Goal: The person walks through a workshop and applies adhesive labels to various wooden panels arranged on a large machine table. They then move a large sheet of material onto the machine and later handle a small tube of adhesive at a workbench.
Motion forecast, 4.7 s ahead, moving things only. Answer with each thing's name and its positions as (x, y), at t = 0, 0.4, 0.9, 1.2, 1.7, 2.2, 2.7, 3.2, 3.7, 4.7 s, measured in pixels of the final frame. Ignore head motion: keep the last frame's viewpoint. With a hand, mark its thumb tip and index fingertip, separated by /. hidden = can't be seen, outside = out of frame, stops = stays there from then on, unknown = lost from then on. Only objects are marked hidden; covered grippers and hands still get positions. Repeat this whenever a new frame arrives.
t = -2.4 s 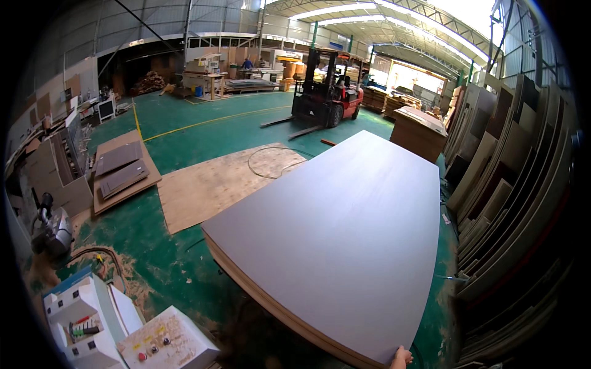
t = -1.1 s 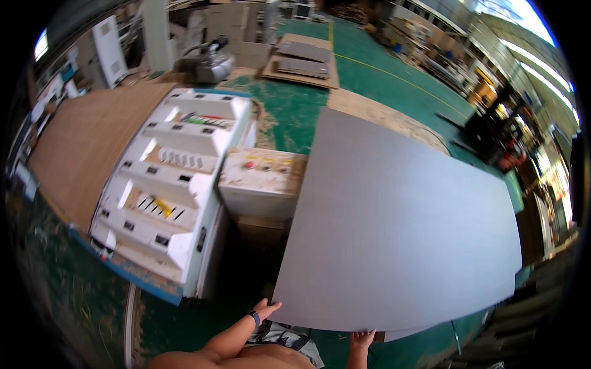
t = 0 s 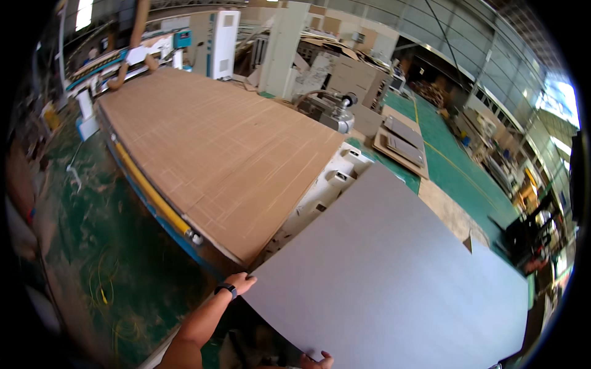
large gray laminated sheet: (392, 272) (378, 272) (427, 349) (435, 368) (457, 363) outside outside (480, 362) (462, 359) hidden
left hand: (255, 278)/(248, 281) (253, 262)/(253, 251) (343, 367)/(353, 362) outside outside/(408, 366) unknown
right hand: (320, 351)/(308, 352) (254, 304)/(245, 300) outside outside outside unknown

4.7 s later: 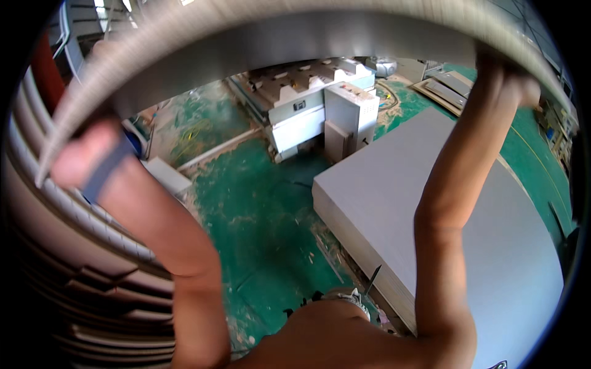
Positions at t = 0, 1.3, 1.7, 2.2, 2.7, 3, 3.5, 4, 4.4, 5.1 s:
large gray laminated sheet: (286, 42) (275, 18) (284, 54) (279, 69) (282, 63) (281, 61) (279, 64) (268, 64) (256, 59) (248, 59)
left hand: (71, 152)/(75, 129) (190, 9)/(180, 7) (233, 70)/(233, 65) (255, 132)/(260, 125) (257, 129)/(256, 124) (276, 132)/(273, 128) (288, 133)/(281, 132) (272, 106)/(267, 106) (253, 85)/(249, 86) (251, 78)/(256, 77)

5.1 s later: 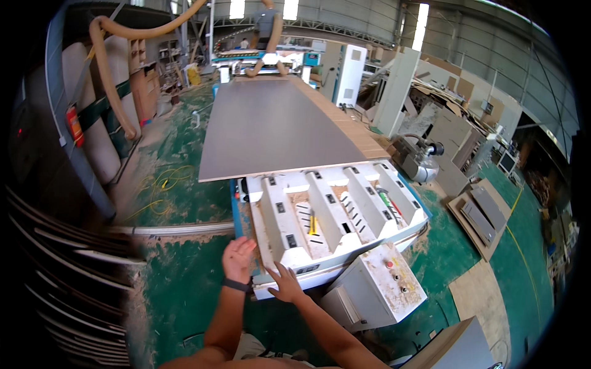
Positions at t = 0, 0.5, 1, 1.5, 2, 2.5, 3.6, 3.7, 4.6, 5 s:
large gray laminated sheet: (268, 115) (268, 115) (268, 115) (268, 115) (268, 115) (260, 97) (279, 102) (280, 103) (282, 104) (286, 104)
left hand: (232, 244)/(244, 241) (143, 314)/(145, 314) (126, 244)/(126, 244) (143, 200)/(143, 202) (204, 133)/(204, 131) (221, 125)/(222, 123) (248, 108)/(248, 107) (248, 108)/(248, 107) (246, 110)/(247, 108) (251, 122)/(251, 122)
right hand: (270, 288)/(269, 270) (196, 287)/(195, 277) (242, 193)/(248, 186) (242, 198)/(251, 192) (224, 211)/(225, 218) (235, 198)/(230, 206) (267, 167)/(265, 176) (266, 166)/(264, 173) (261, 144)/(268, 146) (244, 144)/(255, 140)

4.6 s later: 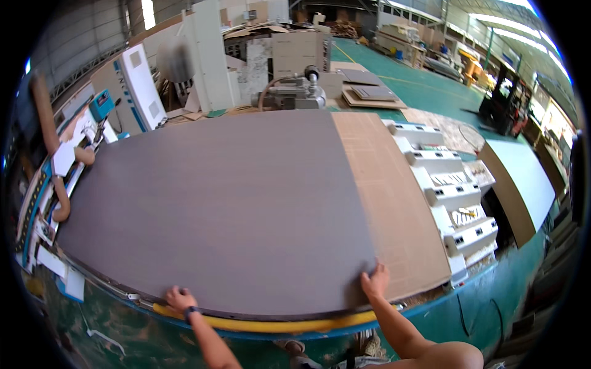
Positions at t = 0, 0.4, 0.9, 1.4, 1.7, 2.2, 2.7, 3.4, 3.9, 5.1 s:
large gray laminated sheet: (217, 203) (224, 193) (196, 178) stops
left hand: (182, 291)/(177, 289) (247, 293)/(246, 291) (224, 296)/(223, 294) (230, 286)/(222, 284) (278, 294)/(262, 289) (471, 330)/(469, 329) (515, 266)/(517, 269) (514, 222)/(511, 221) (508, 193)/(505, 191) (484, 156)/(480, 156)
right hand: (365, 274)/(377, 259) (374, 305)/(375, 283) (433, 278)/(437, 274) (456, 284)/(452, 285) (451, 320)/(449, 320) outside (523, 267)/(524, 259) (529, 239)/(532, 235) (522, 169)/(521, 165) (491, 149)/(489, 144)

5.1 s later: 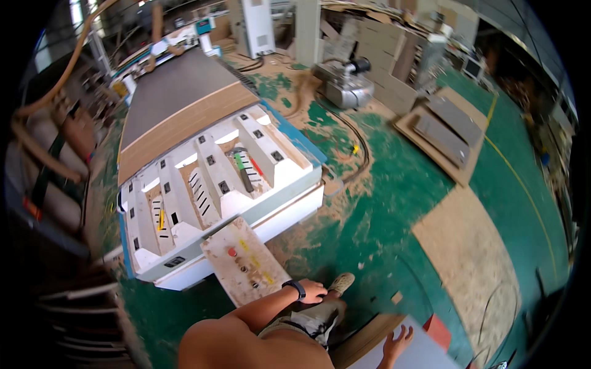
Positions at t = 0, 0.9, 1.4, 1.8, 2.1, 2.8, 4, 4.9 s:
left hand: (320, 300)/(324, 293) (409, 181)/(405, 181) (420, 153)/(416, 155) (454, 123)/(452, 123) (471, 129)/(469, 129) (463, 147)/(459, 150) (492, 150)/(489, 152) (502, 124)/(500, 125)
right hand: (391, 335)/(403, 328) (456, 240)/(456, 240) (471, 198)/(470, 198) (478, 200)/(476, 203) (486, 189)/(484, 192) (491, 157)/(489, 158) (514, 167)/(513, 166) (520, 150)/(520, 151)

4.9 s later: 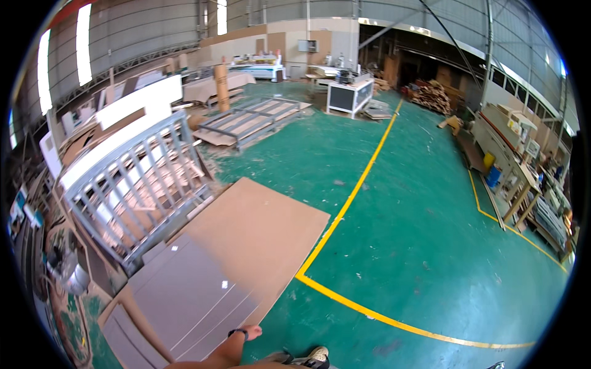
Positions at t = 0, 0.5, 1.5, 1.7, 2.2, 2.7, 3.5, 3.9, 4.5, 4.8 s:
left hand: (262, 331)/(260, 330) (278, 282)/(276, 283) (327, 160)/(324, 163) (331, 150)/(329, 153) (339, 110)/(338, 111) (327, 114)/(326, 117) (315, 98)/(314, 99) (309, 91)/(308, 92) (302, 84)/(302, 85) (295, 84)/(295, 86)
right hand: outside (384, 262)/(384, 262) (379, 135)/(379, 135) (372, 134)/(373, 135) (374, 138)/(375, 140) (357, 107)/(357, 108) (336, 94)/(336, 95) (326, 89)/(327, 90) (317, 83)/(316, 84) (307, 76)/(308, 77)

